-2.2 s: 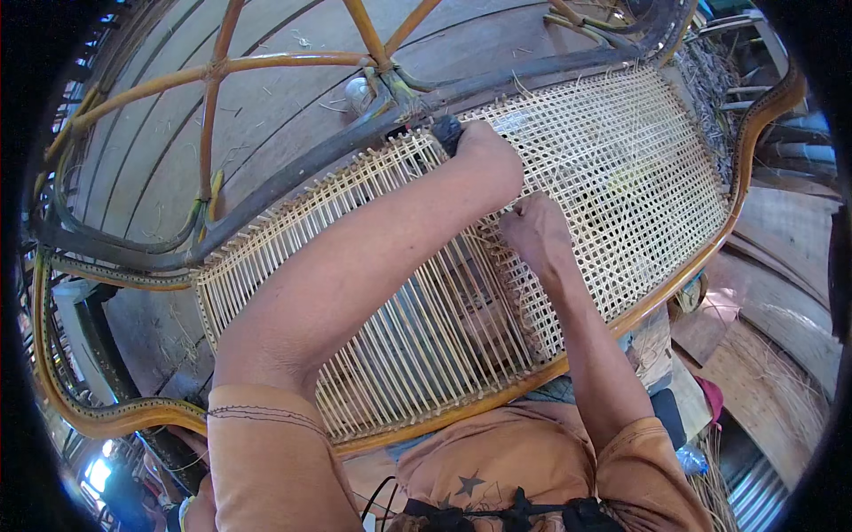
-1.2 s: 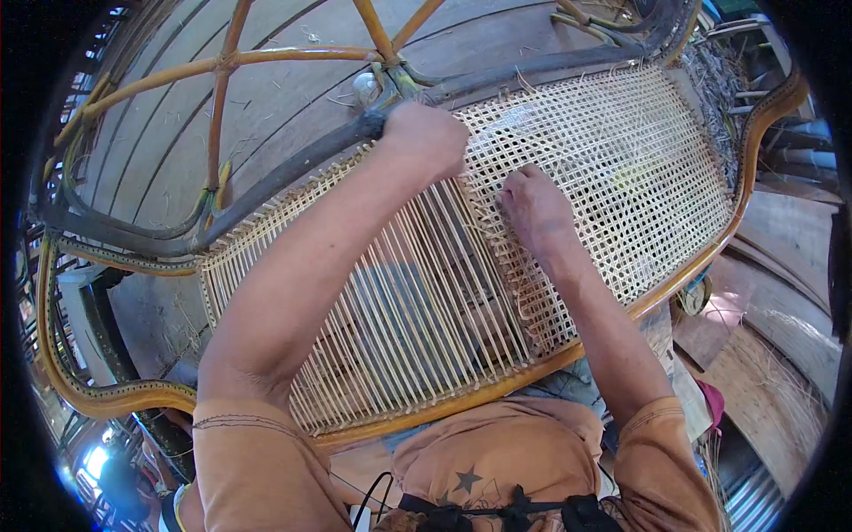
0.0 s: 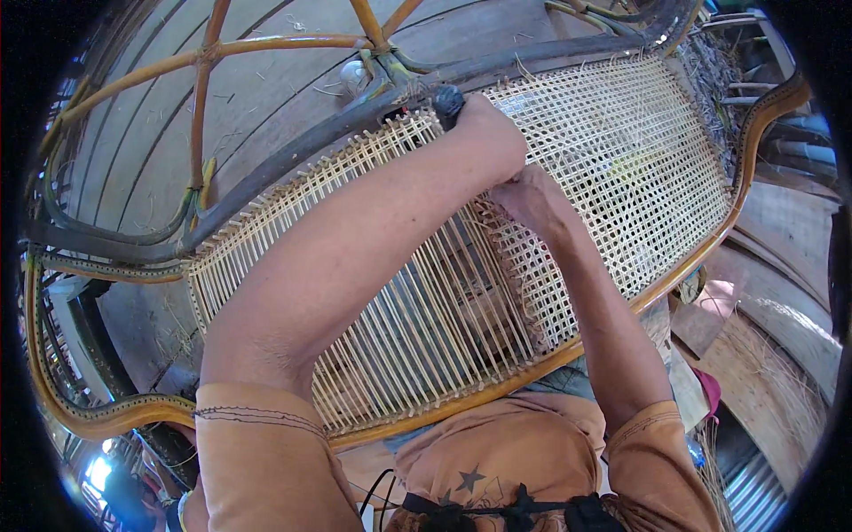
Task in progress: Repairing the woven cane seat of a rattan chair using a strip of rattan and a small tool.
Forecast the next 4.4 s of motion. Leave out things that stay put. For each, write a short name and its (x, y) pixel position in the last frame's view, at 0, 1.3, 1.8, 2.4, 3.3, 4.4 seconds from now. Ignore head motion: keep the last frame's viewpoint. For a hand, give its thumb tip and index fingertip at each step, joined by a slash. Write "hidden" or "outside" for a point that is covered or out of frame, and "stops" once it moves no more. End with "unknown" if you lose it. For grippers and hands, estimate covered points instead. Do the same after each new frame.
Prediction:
small knife with black wrapped handle: (450, 106) (335, 118) (390, 152) (400, 146) (405, 152) (475, 144)
thin rattan weaving strand: hidden hidden hidden hidden (458, 160) (481, 180)
left hand: (487, 161)/(483, 159) (446, 143)/(413, 126) (428, 149)/(419, 152) (431, 143)/(437, 140) (338, 76)/(366, 109) (467, 58)/(476, 95)
right hand: (495, 191)/(505, 198) (478, 160)/(474, 165) (486, 185)/(497, 202) (482, 183)/(489, 201) (488, 165)/(481, 167) (492, 187)/(490, 177)

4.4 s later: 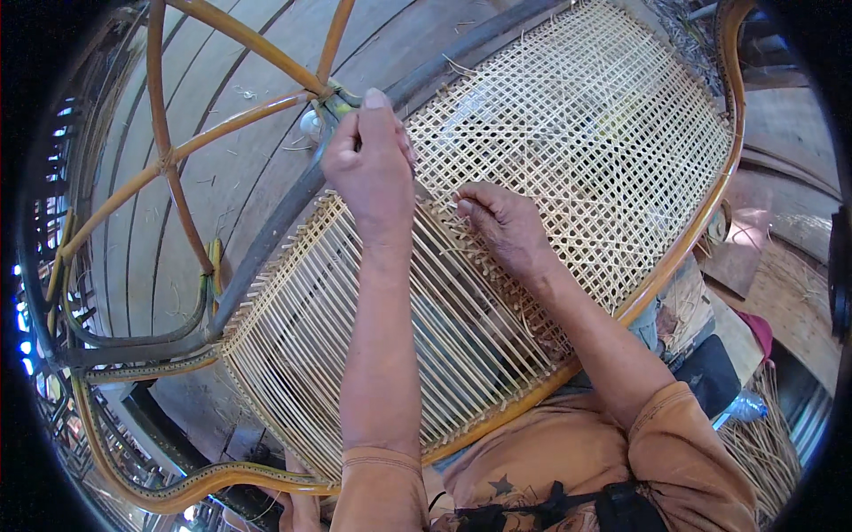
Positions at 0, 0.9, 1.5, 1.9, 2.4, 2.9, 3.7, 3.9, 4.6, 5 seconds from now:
small knife with black wrapped handle: (414, 181) (391, 169) (393, 170) (397, 165) (407, 159) (420, 180) (399, 157) (398, 167) (404, 183) (393, 166)
left hand: (372, 96)/(398, 130) (341, 96)/(355, 120) (357, 89)/(369, 118) (359, 85)/(376, 112) (387, 73)/(395, 99) (398, 71)/(413, 107) (379, 80)/(384, 97) (366, 82)/(376, 105) (330, 103)/(361, 126) (344, 92)/(357, 112)
right hand: (463, 206)/(459, 195) (451, 208)/(464, 209) (454, 208)/(464, 212) (464, 202)/(467, 201) (457, 203)/(471, 213) stops

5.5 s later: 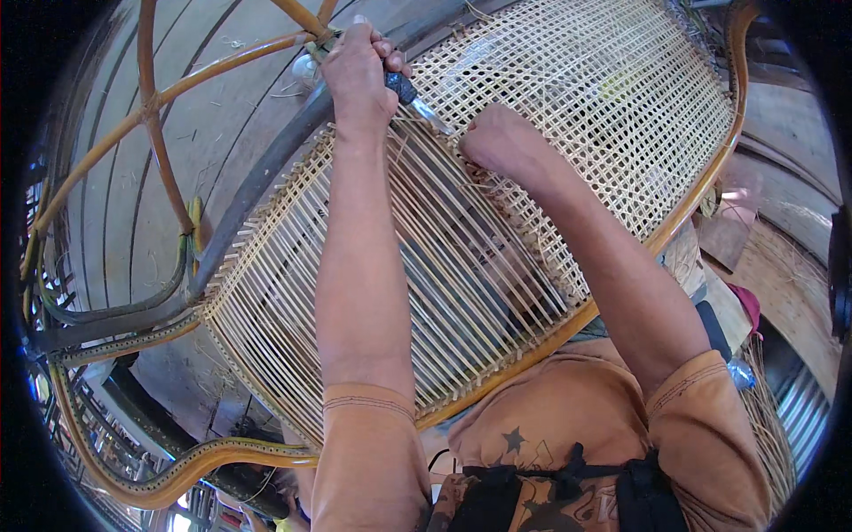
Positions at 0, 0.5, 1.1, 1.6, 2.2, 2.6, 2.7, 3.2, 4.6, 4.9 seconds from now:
small knife with black wrapped handle: (406, 93) (410, 93) (365, 124) hidden hidden hidden hidden hidden (612, 147) (612, 226)
thin rattan weaving strand: (457, 141) (462, 139) (445, 134) (437, 135) (433, 140) (432, 135) (433, 129) (531, 148) hidden hidden
left hand: (369, 20)/(376, 38) (366, 17)/(373, 39) (328, 37)/(346, 67) (417, 132)/(411, 127) (422, 144)/(415, 139) (410, 139)/(398, 144) (401, 136)/(392, 142) (405, 142)/(395, 151) (492, 176)/(454, 158) (491, 173)/(457, 161)
right hand: (477, 144)/(481, 148) (470, 142)/(479, 151) (471, 136)/(473, 138) (472, 145)/(471, 147) (465, 137)/(461, 139) (466, 145)/(462, 139) (471, 139)/(466, 135) (638, 167)/(637, 162) (601, 156)/(601, 113) (619, 233)/(601, 211)

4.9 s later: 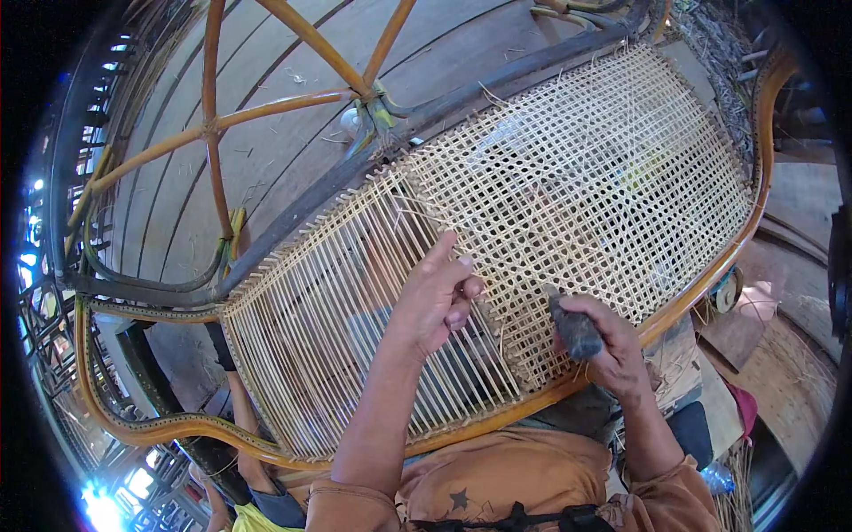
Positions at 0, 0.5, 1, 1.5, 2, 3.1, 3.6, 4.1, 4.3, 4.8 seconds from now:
small knife with black wrapped handle: (571, 326) (499, 253) (489, 245) (491, 272) (517, 380) (531, 420) (531, 412) (573, 414) (558, 416) (531, 417)
long thin rattan strip: hidden hidden hidden hidden hidden hidden (632, 337) (577, 387) (590, 414) (703, 297)
left hand: (469, 261)/(452, 241) (465, 265)/(459, 239) (460, 263)/(456, 238) (449, 286)/(450, 265) (530, 369)/(544, 360) (541, 431)/(530, 421) (541, 427)/(527, 417) (586, 425)/(585, 414) (581, 425)/(582, 419) (554, 422)/(551, 416)
right hand: (577, 333)/(563, 310) (512, 271)/(504, 248) (496, 259)/(488, 241) (503, 292)/(498, 265) (525, 414)/(535, 378) (618, 371)/(616, 364) (626, 366)/(625, 360) (592, 423)/(596, 416) (593, 418)/(597, 410) (723, 320)/(715, 311)

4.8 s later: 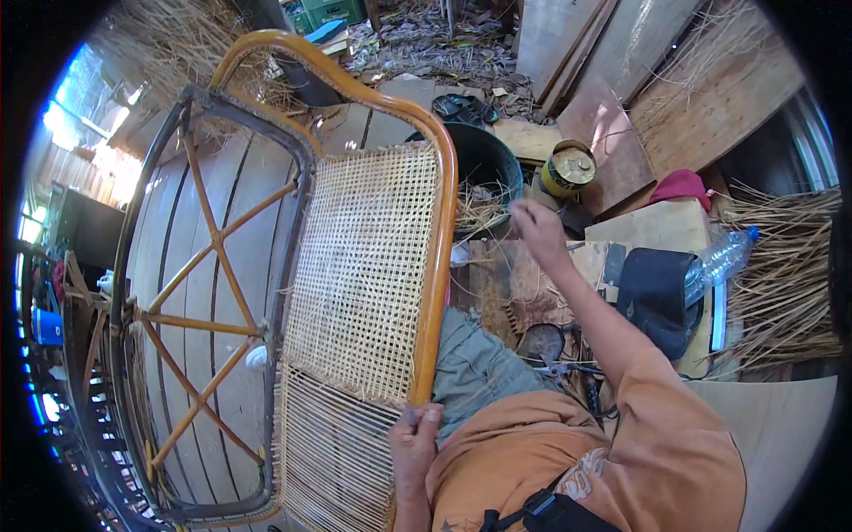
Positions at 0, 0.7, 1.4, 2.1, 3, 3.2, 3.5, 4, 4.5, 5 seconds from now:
small knife with black wrapped handle: (411, 419) (444, 396) (416, 408) (347, 399) (320, 375) (315, 376) (310, 377) (428, 404) (423, 399) (396, 425)
long thin rattan strip: (479, 229) (519, 170) (437, 399) (392, 354) (384, 344) (384, 345) (379, 345) (409, 369) (445, 397) (435, 406)
left hand: (433, 410)/(438, 409) (461, 393)/(462, 392) (431, 404)/(438, 401) (359, 402)/(356, 407) (327, 381)/(327, 382) (327, 380)/(327, 383) (324, 384)/(324, 388) (439, 410)/(444, 415) (442, 397)/(449, 400) (414, 419)/(420, 416)
right hand: (511, 214)/(508, 217) (552, 199)/(554, 206) (450, 408)/(450, 414) (435, 317)/(433, 319) (444, 293)/(440, 293) (445, 291)/(444, 292) (443, 294)/(442, 292) (592, 172)/(560, 183) (456, 396)/(449, 382) (452, 401)/(451, 398)

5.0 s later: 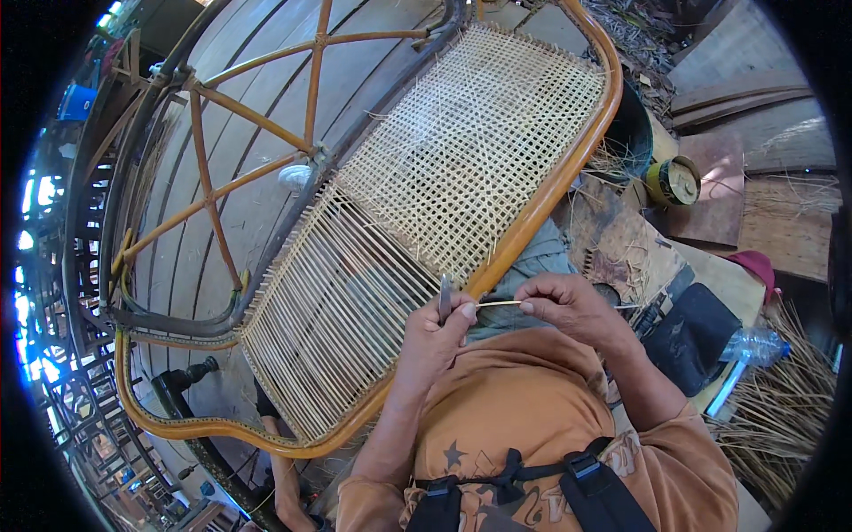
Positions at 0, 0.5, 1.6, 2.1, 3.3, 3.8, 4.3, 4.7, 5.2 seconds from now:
small knife with black wrapped handle: (445, 303) (397, 322) (370, 332) (453, 343) (528, 305) (553, 298) (570, 300) (554, 297) hidden
long thin rattan strip: (499, 303) (489, 321) (485, 308) (543, 301) (572, 276) (591, 275) (596, 283) (584, 287) hidden
round dark metal tin lid: (604, 295) (604, 295) (604, 295) (604, 295) (559, 284) (573, 278) (570, 277) (593, 263) (648, 260)
left hand: (470, 306)/(475, 306) (426, 325)/(429, 326) (390, 315)/(389, 319) (449, 351)/(448, 352) (535, 321)/(526, 321) (559, 309)/(544, 314) (566, 308)/(551, 306) (552, 307)/(542, 306) (360, 331)/(357, 329)
right hand: (523, 306)/(520, 303) (552, 318)/(555, 315) (574, 299)/(575, 301) (632, 250)/(635, 243) (561, 296)/(580, 267) (577, 286)/(585, 263) (584, 296)/(582, 271) (604, 277)/(602, 263) (657, 273)/(657, 265)

